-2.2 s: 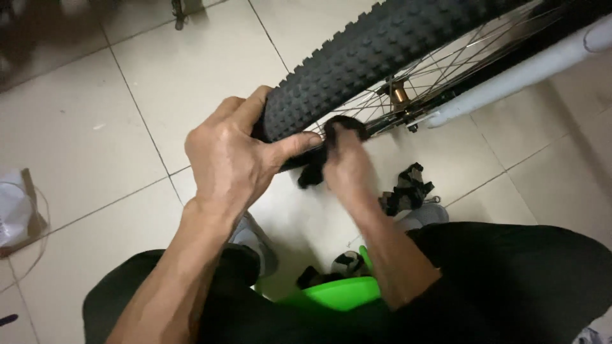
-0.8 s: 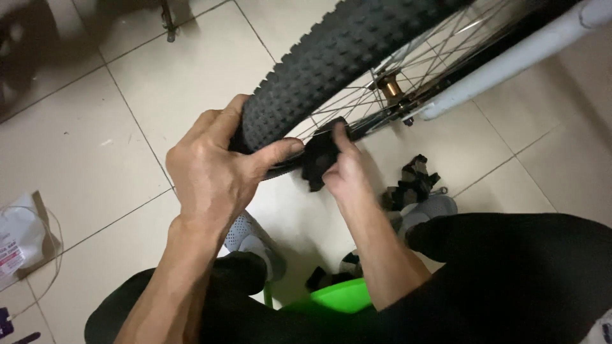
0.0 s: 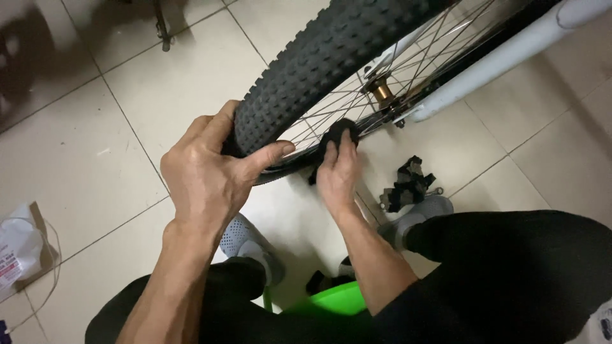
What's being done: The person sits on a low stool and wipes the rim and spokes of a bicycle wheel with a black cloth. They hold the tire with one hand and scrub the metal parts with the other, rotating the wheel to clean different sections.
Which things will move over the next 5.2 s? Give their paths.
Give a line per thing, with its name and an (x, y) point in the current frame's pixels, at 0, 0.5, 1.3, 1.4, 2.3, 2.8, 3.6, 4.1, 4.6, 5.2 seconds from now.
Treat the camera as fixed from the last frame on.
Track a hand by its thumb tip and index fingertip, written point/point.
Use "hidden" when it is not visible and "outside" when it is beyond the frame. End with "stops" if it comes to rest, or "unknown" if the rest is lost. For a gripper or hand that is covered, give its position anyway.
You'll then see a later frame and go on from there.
bicycle wheel with knobby black tire: (382, 92) (378, 93) (361, 97) (365, 97) (380, 90) (382, 84) (394, 95) (388, 96) (385, 95) (384, 101)
black cloth: (334, 140) (312, 172) (282, 179) (291, 174) (284, 175) (274, 141) (353, 140) (335, 142) (339, 149) (340, 153)
left hand: (290, 149)/(245, 110) (289, 149)/(244, 111) (288, 148)/(243, 104) (287, 147)/(241, 106) (263, 191)/(222, 154) (260, 118)/(224, 72) (326, 166)/(276, 106) (325, 163)/(278, 103) (321, 161)/(274, 98) (323, 160)/(273, 97)
right hand: (332, 145)/(347, 129) (339, 150)/(345, 143) (288, 145)/(285, 149) (270, 161)/(271, 168) (284, 153)/(283, 152) (295, 109)/(279, 106) (336, 141)/(363, 135) (328, 143)/(368, 128) (325, 155)/(356, 133) (316, 168)/(316, 154)

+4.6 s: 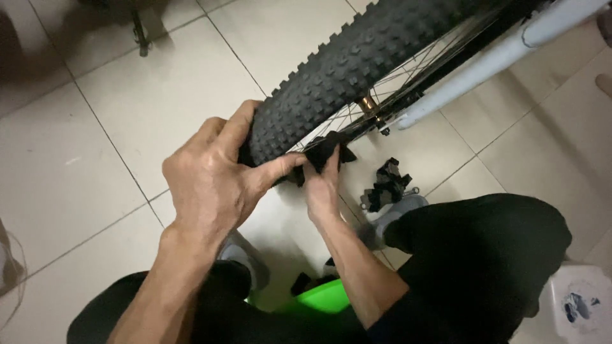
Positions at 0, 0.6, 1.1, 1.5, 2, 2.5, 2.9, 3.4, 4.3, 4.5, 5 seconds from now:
bicycle wheel with knobby black tire: (366, 102) (365, 108) (367, 110) (366, 114) (371, 111) (366, 111) (365, 112) (368, 114) (378, 107) (387, 105) (381, 105)
black cloth: (323, 153) (324, 157) (328, 163) (325, 174) (297, 178) (270, 197) (298, 177) (290, 187) (310, 184) (329, 158) (319, 151)
left hand: (307, 165)/(261, 105) (309, 164)/(259, 104) (308, 165)/(257, 102) (309, 163)/(259, 104) (308, 163)/(261, 102) (306, 161)/(259, 100) (307, 162)/(264, 103) (310, 160)/(262, 99) (310, 162)/(268, 104) (308, 160)/(267, 103) (271, 191)/(219, 140)
right hand: (309, 160)/(339, 138) (301, 172)/(301, 158) (286, 186)/(282, 172) (340, 162)/(349, 155) (309, 156)/(309, 154) (290, 160)/(292, 155) (314, 148)/(308, 146) (305, 166)/(311, 159) (334, 148)/(341, 134) (292, 162)/(290, 148) (331, 145)/(329, 131)

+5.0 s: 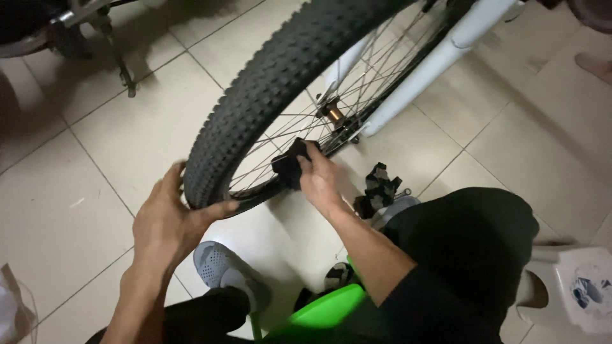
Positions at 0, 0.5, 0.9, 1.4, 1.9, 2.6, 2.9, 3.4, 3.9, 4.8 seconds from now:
bicycle wheel with knobby black tire: (333, 113) (334, 113) (337, 110) (319, 111) (306, 129) (291, 135) (287, 137) (280, 137) stops
black cloth: (292, 163) (304, 180) (296, 204) (297, 162) (280, 186) (289, 167) (291, 200) (253, 208) (250, 210) (275, 195)
left hand: (237, 206)/(186, 164) (241, 216)/(216, 205) (276, 117)/(212, 75) (216, 145)/(194, 128) (233, 165)/(197, 146) (239, 169)/(198, 139) (243, 167)/(197, 137) (243, 166)/(203, 139) (245, 164)/(207, 149) (240, 162)/(201, 149)
right hand: (302, 157)/(300, 143) (312, 170)/(313, 161) (309, 180)/(322, 181) (308, 158)/(318, 136) (291, 173)/(314, 133) (297, 168)/(303, 148) (313, 178)/(312, 166) (259, 174)/(261, 167) (245, 183)/(242, 174) (284, 159)/(272, 151)

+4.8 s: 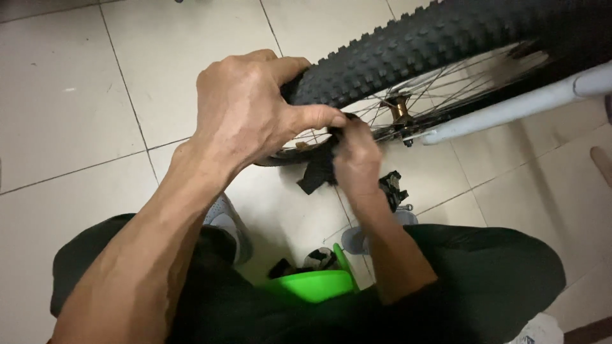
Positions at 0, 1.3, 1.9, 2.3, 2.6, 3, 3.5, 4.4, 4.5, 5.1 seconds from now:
bicycle wheel with knobby black tire: (399, 108) (407, 106) (415, 99) (425, 110) (426, 114) (436, 113) (434, 113) (422, 113) stops
black cloth: (322, 162) (294, 159) (285, 172) (314, 154) (327, 172) (344, 139) (348, 139) (347, 140) (340, 143) (299, 164)
left hand: (345, 116)/(302, 86) (335, 123)/(302, 71) (333, 130)/(306, 65) (345, 129)/(320, 63) (344, 131)/(313, 58) (346, 132)/(325, 71) (346, 135)/(330, 72) (347, 136)/(329, 67) stops
right hand: (345, 131)/(339, 119) (332, 142)/(329, 135) (309, 142)/(306, 140) (357, 127)/(340, 111) (359, 155)/(357, 154) (351, 135)/(367, 137) (355, 133)/(372, 140) (347, 136)/(376, 133) (349, 144)/(368, 133) (317, 140)/(317, 129)

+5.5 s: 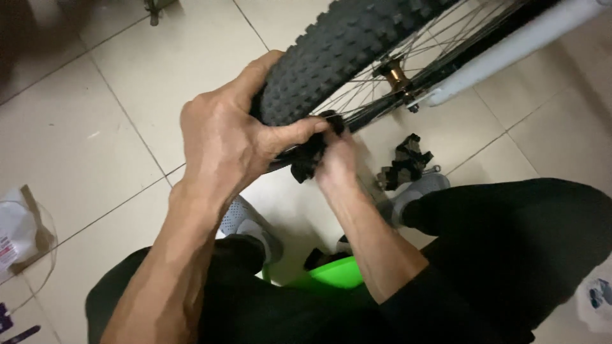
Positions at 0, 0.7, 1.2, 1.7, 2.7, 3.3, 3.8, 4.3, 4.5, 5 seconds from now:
bicycle wheel with knobby black tire: (395, 75) (402, 77) (406, 75) (409, 73) (400, 82) (398, 81) (401, 81) (404, 79) (400, 79) (408, 77)
black cloth: (312, 151) (348, 121) (326, 125) (285, 183) (287, 189) (279, 179) (290, 166) (286, 173) (298, 150) (297, 175)
right hand: (324, 124)/(322, 116) (322, 135)/(319, 111) (331, 134)/(331, 116) (292, 171)/(289, 153) (296, 170)/(290, 154) (293, 137)/(307, 138) (294, 138)/(300, 135) (290, 145)/(298, 140) (307, 126)/(312, 119) (311, 127)/(315, 112)

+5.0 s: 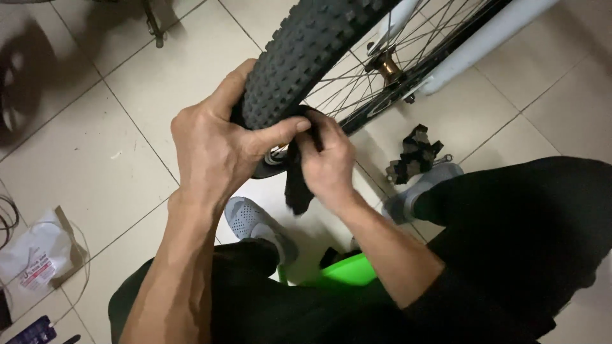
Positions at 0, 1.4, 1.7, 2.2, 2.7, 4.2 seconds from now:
bicycle wheel with knobby black tire: (388, 67) (379, 65) (380, 67) (389, 65) (391, 65) (407, 51)
black cloth: (297, 174) (292, 180) (323, 138) (310, 164) (318, 154) (331, 127)
left hand: (304, 122)/(265, 70) (306, 121)/(267, 68) (307, 124)/(266, 72) (297, 140)/(234, 77) (270, 175)/(239, 159) (294, 94)/(260, 53)
right hand: (306, 126)/(310, 111) (304, 153)/(304, 146) (336, 130)/(341, 116) (337, 137)/(341, 135) (321, 140)/(330, 134) (345, 106)/(349, 99)

